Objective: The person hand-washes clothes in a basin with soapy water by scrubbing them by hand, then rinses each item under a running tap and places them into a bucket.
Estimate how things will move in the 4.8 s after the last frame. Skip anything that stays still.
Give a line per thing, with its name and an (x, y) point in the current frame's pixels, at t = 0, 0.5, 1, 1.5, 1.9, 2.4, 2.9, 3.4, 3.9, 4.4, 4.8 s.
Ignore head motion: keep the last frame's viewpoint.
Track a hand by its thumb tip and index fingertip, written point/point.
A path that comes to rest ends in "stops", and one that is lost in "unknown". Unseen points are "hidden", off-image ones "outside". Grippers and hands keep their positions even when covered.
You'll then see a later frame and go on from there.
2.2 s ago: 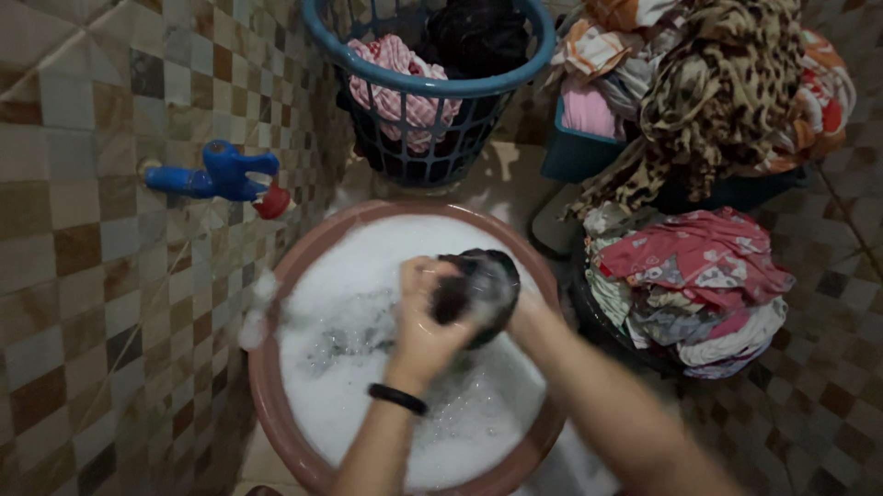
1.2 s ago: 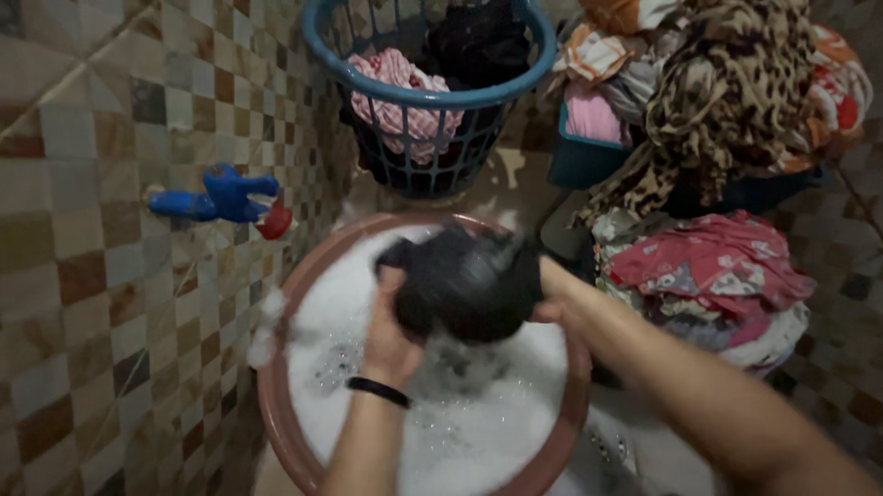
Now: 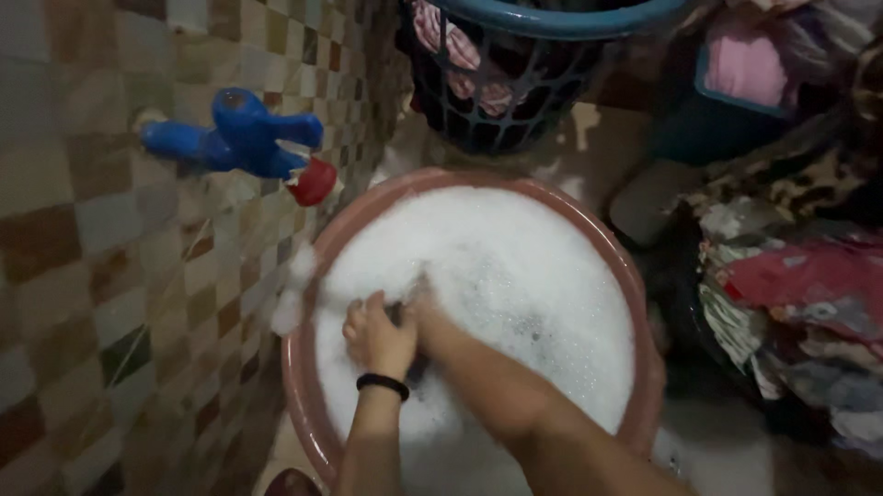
round pinkish-brown basin: (472, 344) (472, 344) (472, 344) (473, 358) (464, 352) (463, 368) (462, 369) (467, 378) (466, 355) (485, 347) (503, 333)
left hand: (411, 310)/(380, 294) (478, 389)/(454, 346) (409, 396)/(395, 359) (334, 390)/(295, 383) (318, 377)/(313, 381) (279, 333)/(282, 338) (276, 321)/(284, 311) (280, 335)/(299, 341) (310, 344)/(318, 347) (393, 387)/(383, 394) (511, 429)/(477, 340)
right hand: (401, 356)/(397, 322) (503, 373)/(507, 358) (583, 402)/(580, 401) (668, 423)/(634, 383) (659, 431)/(622, 389) (664, 426)/(623, 384) (657, 409)/(617, 371) (626, 423)/(592, 394) (667, 409)/(648, 393) (634, 426)/(627, 392) (626, 433)/(608, 424)

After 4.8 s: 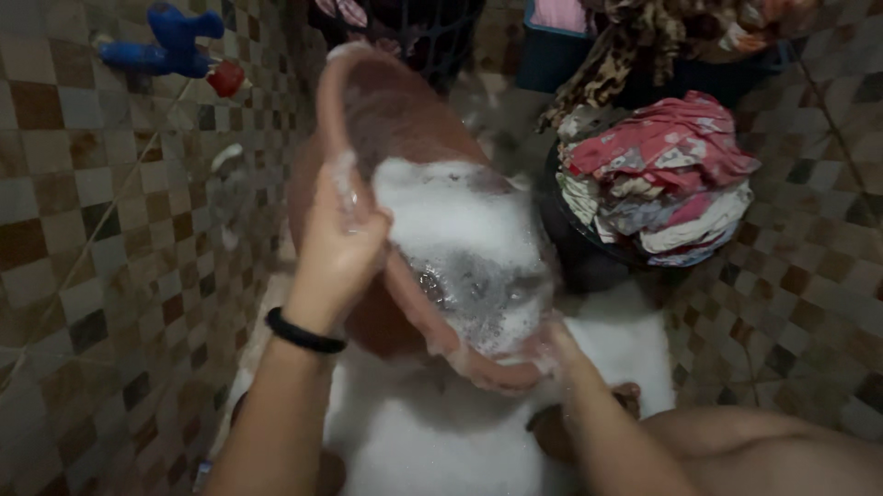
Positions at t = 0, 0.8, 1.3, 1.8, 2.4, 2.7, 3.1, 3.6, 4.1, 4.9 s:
round pinkish-brown basin: (418, 227) (367, 185) (441, 184) (399, 201) (397, 248) (408, 256) (406, 254) (406, 254) (406, 254) (408, 263)
blue tap handle: (190, 25) (190, 25) (190, 25) (190, 25) (190, 25) (190, 25) (198, 11) outside stops
left hand: (382, 210)/(352, 160) (464, 165)/(454, 122) (599, 215)/(592, 174) (312, 186)/(284, 180) (252, 230)/(242, 244) (283, 197)/(266, 163) (302, 171)/(313, 145) (307, 166)/(315, 155) (285, 163)/(299, 154) (298, 187)/(300, 185)
right hand: (543, 312)/(532, 314) (391, 339)/(376, 340) (372, 330)/(357, 327) (424, 349)/(424, 344) (301, 126)/(296, 104) (262, 45)/(248, 53) (256, 15)/(254, 43) (253, 97)/(247, 113) (260, 131)/(257, 134) (270, 143)/(268, 156)

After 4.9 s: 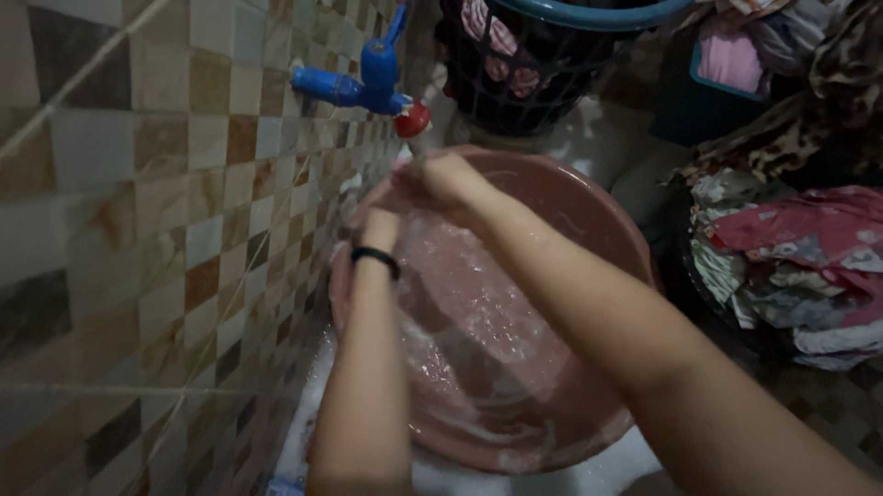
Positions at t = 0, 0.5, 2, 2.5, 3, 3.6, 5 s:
round pinkish-brown basin: (494, 309) (506, 321) (487, 245) (485, 251) (505, 251) (512, 270) (544, 225)
left hand: (391, 204)/(391, 200) (349, 263)/(343, 258) (349, 182)/(355, 213) (357, 184)/(358, 216) (373, 184)/(366, 210) (389, 187)/(367, 197) (463, 253)/(421, 245)
right hand: (398, 173)/(391, 185) (391, 184)/(378, 194) (561, 282)/(564, 288) (565, 130)/(564, 136) (435, 293)/(419, 297) (587, 237)/(573, 227) (581, 291)/(564, 282)

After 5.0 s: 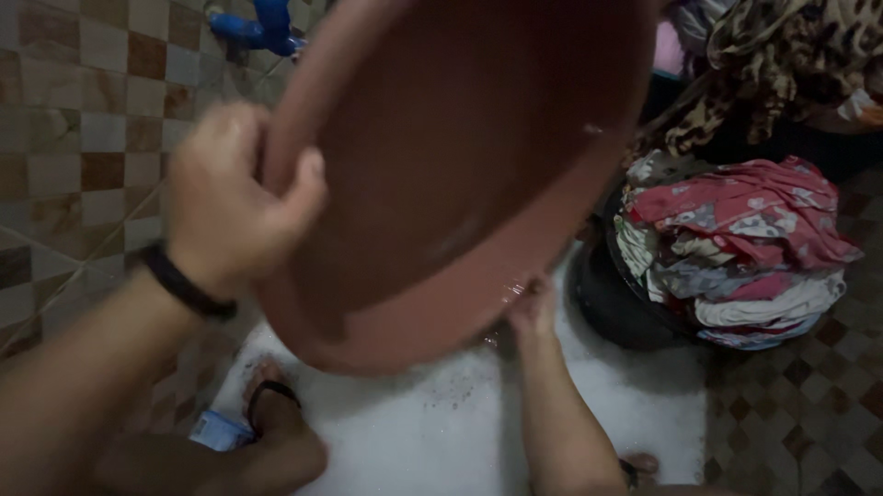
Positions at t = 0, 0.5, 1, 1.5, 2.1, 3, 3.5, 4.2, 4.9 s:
round pinkish-brown basin: (448, 172) (411, 232) (428, 264) stops
bunch of clothes with pink floral garment: (742, 227) (742, 227) (742, 227) (742, 227) (731, 232) (439, 232) stops
bunch of clothes with blue garment: hidden hidden hidden hidden hidden (764, 239) (733, 237) (546, 169) (521, 218)
bunch of red and white clothes: hidden hidden hidden hidden hidden outside outside outside (755, 220)
left hand: (319, 159)/(282, 149) (281, 217)/(263, 221) (301, 264)/(297, 242) (505, 214)/(512, 176) (728, 259)/(735, 187) (547, 255)/(528, 166) (690, 269)/(715, 196) (504, 212)/(497, 126) (695, 217)/(733, 184)
right hand: (535, 267)/(522, 260) (553, 282)/(556, 283) (560, 268)/(588, 258) (632, 165)/(657, 147) (745, 274)/(828, 224) (652, 215)/(683, 179) (736, 244)/(789, 244) (559, 174)/(604, 148) (691, 242)/(778, 233)

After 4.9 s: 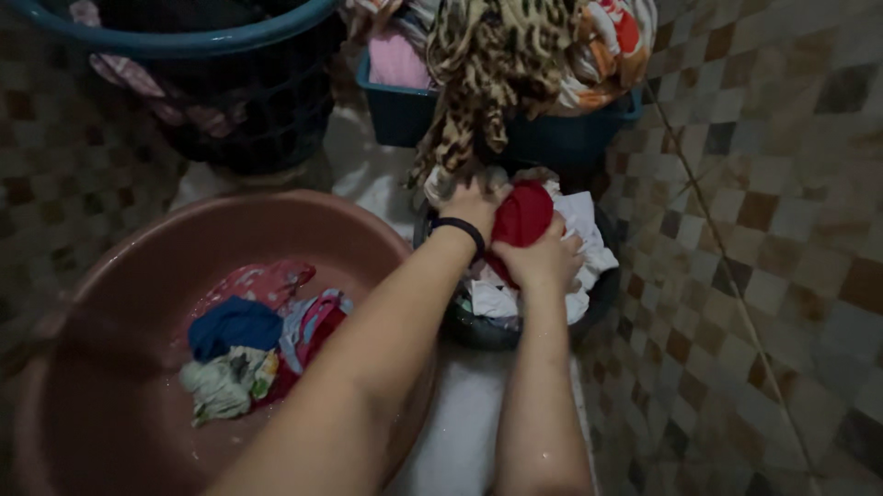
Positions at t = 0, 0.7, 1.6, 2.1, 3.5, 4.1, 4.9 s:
bunch of red and white clothes: (524, 220) (609, 205) (296, 312) stops
bunch of navy, green and light blue clothes: (440, 253) (440, 253) (440, 253) (505, 254) (248, 339) (196, 475) (196, 475)
bunch of gray, red and magenta clothes: hidden hidden hidden hidden (513, 261) (509, 251) (372, 255)
left hand: (490, 223)/(509, 183) (527, 223)/(524, 220) (453, 264)/(488, 191) (480, 260)/(488, 235) (234, 364)/(217, 321) (496, 286)/(518, 250) (351, 317)/(345, 271)
right hand: (494, 249)/(559, 214) (585, 218)/(659, 224) (468, 286)/(550, 211) (489, 259)/(526, 242) (245, 358)/(264, 293) (517, 280)/(555, 233) (409, 279)/(405, 238)

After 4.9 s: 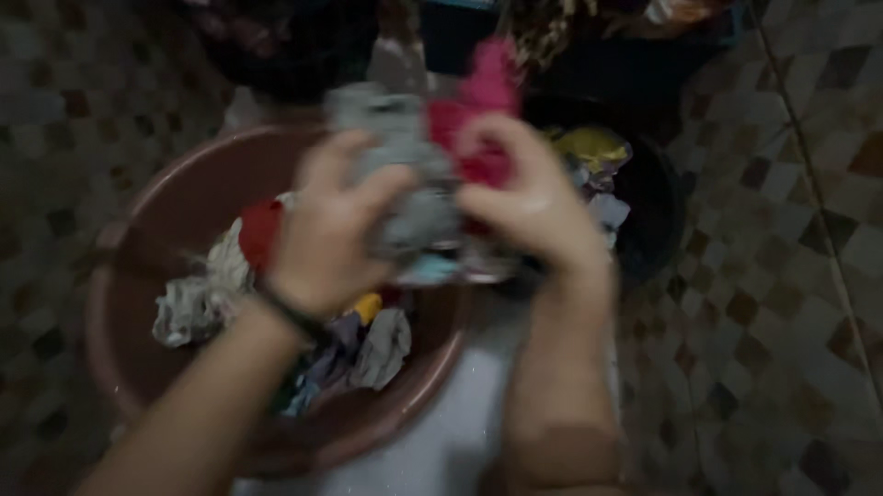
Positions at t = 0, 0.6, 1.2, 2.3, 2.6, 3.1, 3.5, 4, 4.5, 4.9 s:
bunch of gray, red and magenta clothes: (430, 172) (240, 254) stops
bunch of yellow, lilac and pink clothes: (590, 163) (590, 163) (573, 173) (310, 240) (304, 263) stops
bunch of purple, yellow and orange clothes: hidden hidden hidden (528, 218) (528, 218) (538, 224) (546, 221) (350, 186) (371, 248) (371, 248)
black bucket: (579, 200) (579, 200) (579, 200) (579, 200) (579, 200) (579, 200) (579, 200) (579, 200) (583, 219) (578, 224)
left hand: (406, 233)/(406, 180) (504, 217)/(518, 174) (553, 219)/(556, 200) (425, 227)/(405, 203) (498, 219)/(468, 165) (500, 256)/(496, 228) (513, 233)/(504, 214) (279, 200)/(278, 196) (510, 243)/(495, 225) (507, 259)/(492, 247)
right hand: (471, 197)/(471, 152) (635, 177)/(653, 169) (553, 231)/(580, 172) (515, 181)/(523, 159) (553, 212)/(585, 154) (521, 262)/(517, 210) (534, 212)/(545, 186) (362, 206)/(390, 131) (656, 194)/(697, 169) (666, 185)/(684, 183)

